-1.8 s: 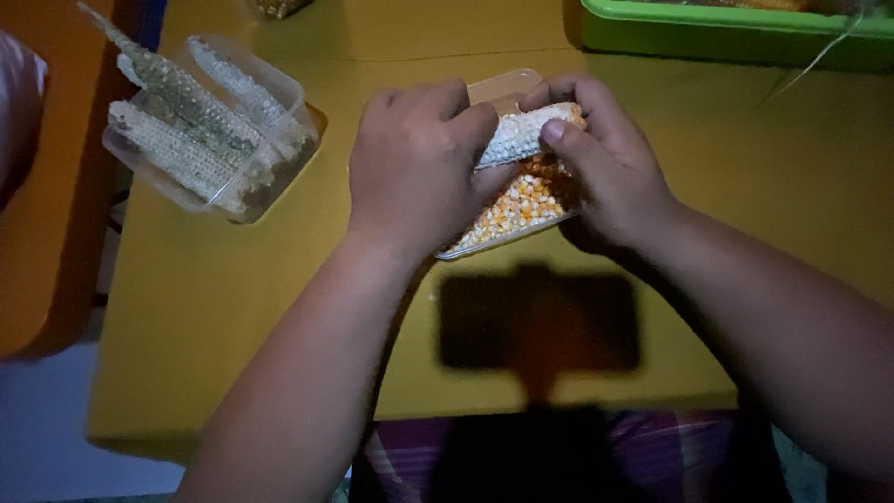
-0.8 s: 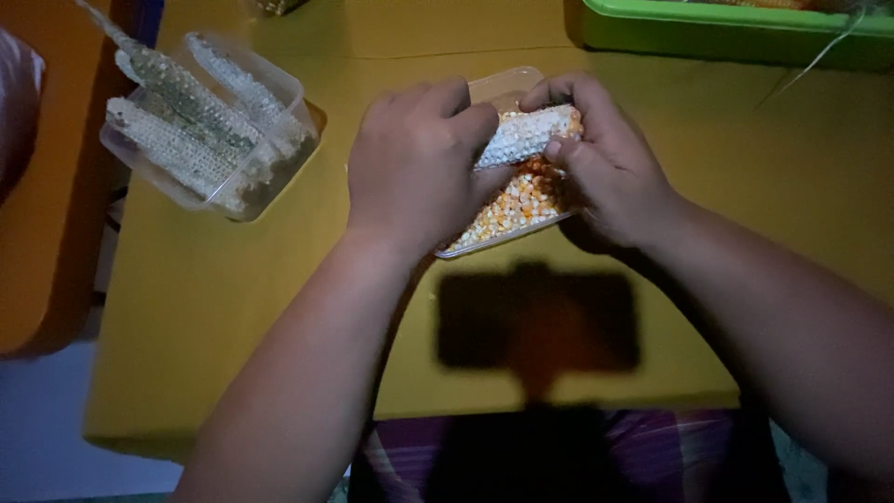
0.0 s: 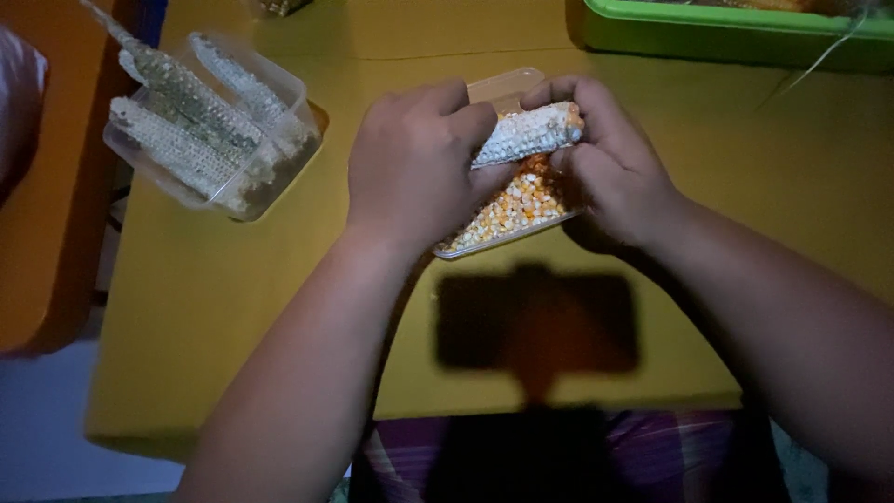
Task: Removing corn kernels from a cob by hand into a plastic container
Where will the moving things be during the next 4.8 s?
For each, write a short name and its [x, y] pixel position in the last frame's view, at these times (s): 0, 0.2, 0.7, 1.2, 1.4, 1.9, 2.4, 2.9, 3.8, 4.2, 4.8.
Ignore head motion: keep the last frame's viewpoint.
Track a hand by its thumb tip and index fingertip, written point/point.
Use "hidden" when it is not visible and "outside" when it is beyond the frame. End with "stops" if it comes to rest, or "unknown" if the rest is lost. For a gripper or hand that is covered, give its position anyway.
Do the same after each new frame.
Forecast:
left hand: [513, 170]/[474, 141] [511, 168]/[475, 141] [514, 169]/[480, 140] [519, 169]/[482, 144] [521, 172]/[487, 148] [518, 173]/[499, 131] [515, 168]/[488, 145] [515, 169]/[486, 148] [525, 167]/[491, 144] [527, 169]/[491, 152] [526, 169]/[492, 152]
right hand: [567, 168]/[532, 107] [562, 134]/[529, 106] [562, 164]/[529, 108] [558, 134]/[527, 119] [559, 140]/[526, 125] [537, 138]/[530, 115] [530, 148]/[529, 123] [526, 151]/[532, 126] [534, 154]/[535, 127] stops

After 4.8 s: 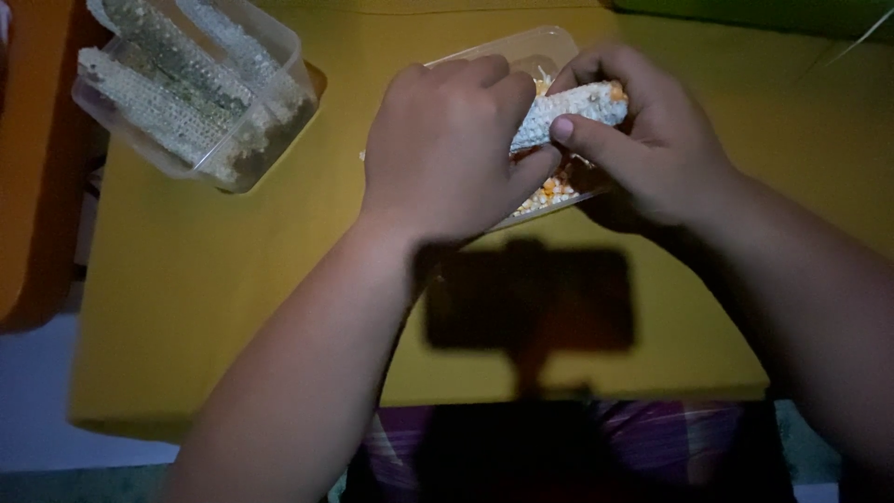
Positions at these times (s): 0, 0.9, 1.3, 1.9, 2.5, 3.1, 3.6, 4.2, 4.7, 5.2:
white, nearly bare corn cob: [496, 129] [504, 140] [504, 141] [506, 143] [506, 144] [507, 148] [507, 147] [505, 144] [508, 149] [508, 153]
left hand: [551, 140]/[512, 121] [550, 159]/[528, 123] [552, 159]/[531, 127] [554, 163]/[551, 117] [555, 158]/[558, 106] [543, 160]/[561, 104] [545, 162]/[565, 101] [541, 156]/[561, 98] [535, 148]/[560, 104] [540, 166]/[556, 117]
right hand: [559, 124]/[560, 94] [559, 133]/[563, 103] [557, 134]/[563, 106] [558, 137]/[560, 105] [552, 136]/[557, 110] [553, 141]/[554, 111] [555, 140]/[558, 112] [552, 137]/[555, 108] [545, 141]/[548, 112] [543, 139]/[544, 111]

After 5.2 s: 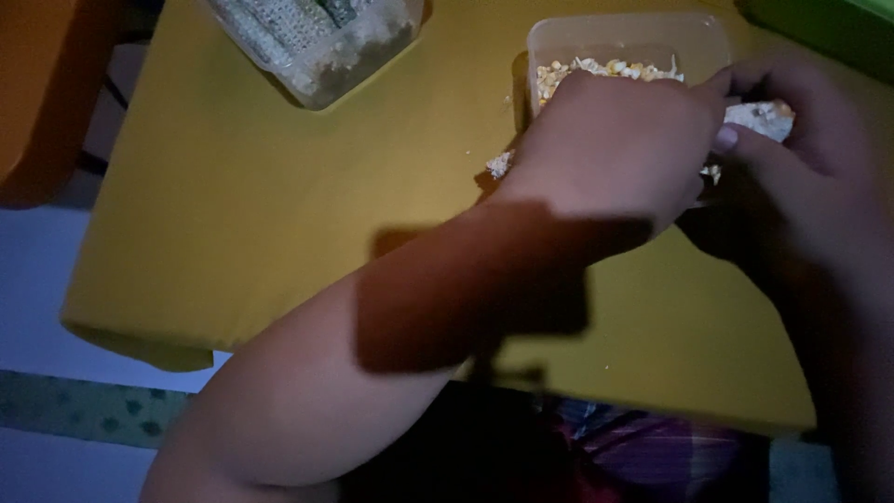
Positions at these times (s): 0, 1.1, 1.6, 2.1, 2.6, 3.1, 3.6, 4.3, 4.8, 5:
white, nearly bare corn cob: [643, 140] [635, 135] [634, 127] [642, 121] [694, 67] [648, 77] [637, 68] [624, 78] stops
left hand: [676, 162]/[703, 113] [686, 165]/[717, 97] [693, 155]/[694, 98] [691, 147]/[657, 111] [673, 101]/[633, 70] [674, 118]/[612, 72] [668, 108]/[597, 77] [659, 115]/[592, 79] [656, 119]/[587, 92] [654, 116]/[587, 91]
right hand: [705, 133]/[709, 102] [707, 132]/[715, 95] [706, 124]/[710, 94] [709, 116]/[721, 102] [818, 67]/[835, 44] [740, 104]/[780, 39] [842, 67]/[776, 20] [767, 107]/[739, 46] [762, 127]/[737, 51] [803, 83]/[747, 54]

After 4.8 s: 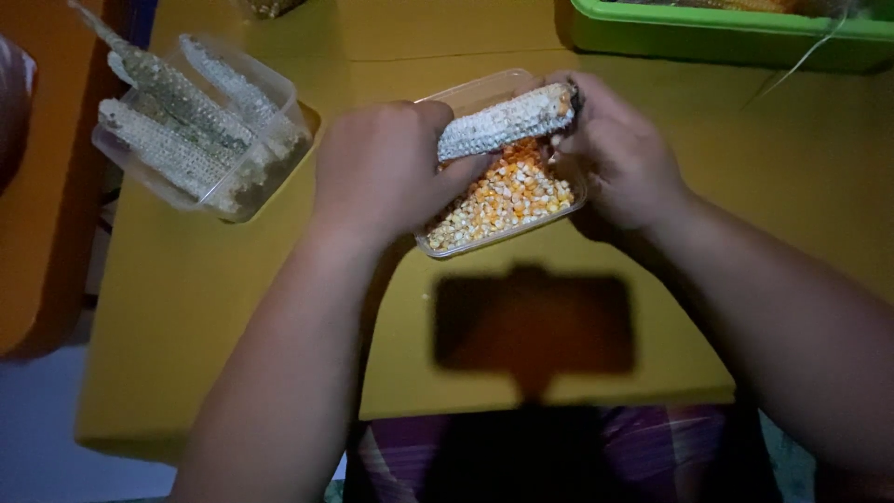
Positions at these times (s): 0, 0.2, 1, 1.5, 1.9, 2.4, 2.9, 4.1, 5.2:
white, nearly bare corn cob: [450, 137] [449, 136] [450, 137] [452, 134] [456, 127] [499, 115] [621, 91] outside [196, 78]
left hand: [489, 161]/[434, 154] [487, 159]/[434, 153] [488, 162]/[440, 147] [490, 154]/[437, 134] [488, 132]/[436, 130] [502, 131]/[468, 136] [512, 98]/[508, 108] [676, 101]/[679, 82] [254, 229]/[258, 218]
right hand: [577, 144]/[541, 92] [578, 109]/[536, 97] [573, 97]/[541, 91] [576, 159]/[543, 87] [561, 101]/[548, 52] [554, 120]/[560, 63] [657, 74]/[652, 53] outside outside

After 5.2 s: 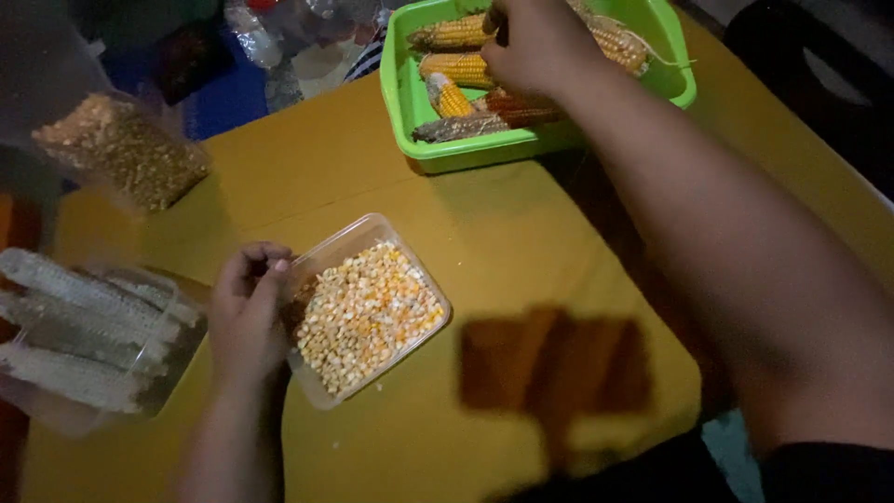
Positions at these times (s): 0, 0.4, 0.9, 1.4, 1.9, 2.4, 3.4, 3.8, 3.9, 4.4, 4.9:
yellow ear of corn: [453, 102] [458, 109] [482, 63] [524, 67] [510, 170] [502, 179] [499, 189] stops
left hand: [283, 263]/[287, 253] [279, 284]/[280, 275] [287, 274]/[288, 269] [389, 217]/[376, 195] [499, 207]/[480, 182] [483, 212]/[462, 175] [500, 215]/[473, 198] stops
right hand: [484, 47]/[491, 29] [444, 119]/[479, 98] [457, 51]/[477, 39] [527, 60]/[541, 49] [526, 195]/[537, 134] [533, 199]/[534, 146] [546, 194]/[526, 158] [555, 195]/[533, 161] [558, 196]/[531, 161] [561, 196]/[534, 158] [561, 190]/[538, 151]

